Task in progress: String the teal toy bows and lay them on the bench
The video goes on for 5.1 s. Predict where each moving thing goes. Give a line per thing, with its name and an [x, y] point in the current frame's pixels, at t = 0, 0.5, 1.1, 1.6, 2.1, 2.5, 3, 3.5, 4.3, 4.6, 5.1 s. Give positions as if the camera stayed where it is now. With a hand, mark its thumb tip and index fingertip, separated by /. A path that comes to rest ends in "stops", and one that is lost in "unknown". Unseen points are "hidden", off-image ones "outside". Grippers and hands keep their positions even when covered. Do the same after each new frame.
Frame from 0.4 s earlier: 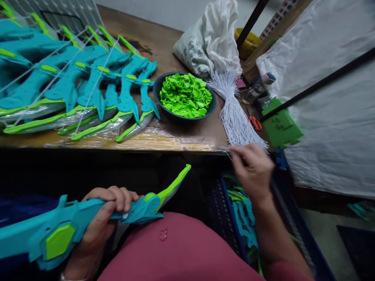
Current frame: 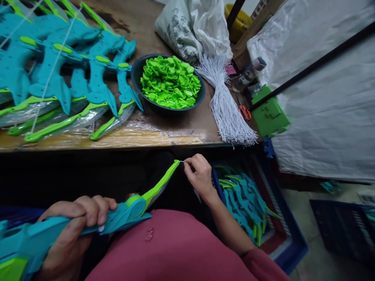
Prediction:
teal and green toy bow: [21, 251] [26, 250] [72, 230] [142, 201] [142, 226] hidden outside outside [115, 260] [111, 261] [121, 250]
white bow string: [182, 162] [181, 162] [185, 165] [159, 183] [89, 230] hidden hidden outside [8, 235] [15, 220] [37, 215]
left hand: [88, 218]/[81, 219] [93, 216]/[84, 219] [108, 235]/[88, 171] outside outside unknown

